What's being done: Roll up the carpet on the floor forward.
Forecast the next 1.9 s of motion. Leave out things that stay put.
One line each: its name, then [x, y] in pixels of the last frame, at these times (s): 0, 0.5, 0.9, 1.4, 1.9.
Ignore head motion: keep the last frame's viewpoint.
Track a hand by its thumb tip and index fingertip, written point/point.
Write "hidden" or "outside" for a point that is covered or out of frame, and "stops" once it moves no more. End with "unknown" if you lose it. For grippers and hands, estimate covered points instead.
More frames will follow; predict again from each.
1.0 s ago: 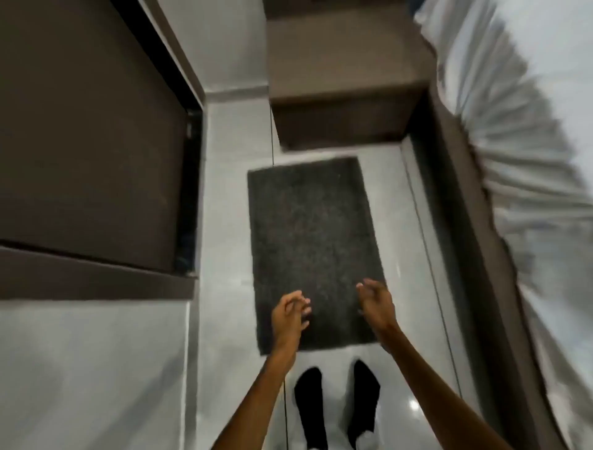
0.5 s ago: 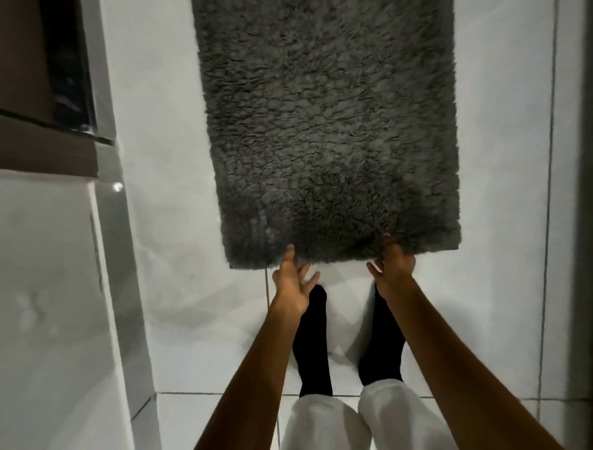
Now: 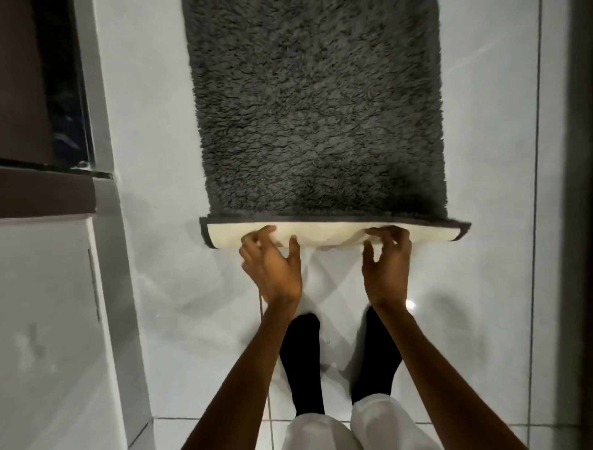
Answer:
dark gray shaggy rug with cream backing: [321, 121] [320, 110] [315, 64] [307, 25] outside
left hand: [293, 236]/[275, 230] [289, 221]/[277, 206] [320, 207]/[296, 164] [305, 173]/[284, 138] [282, 40]/[261, 11]
right hand: [366, 244]/[370, 231] [363, 213]/[358, 198] [367, 187]/[364, 159] [315, 145]/[339, 112] [305, 103]/[320, 50]

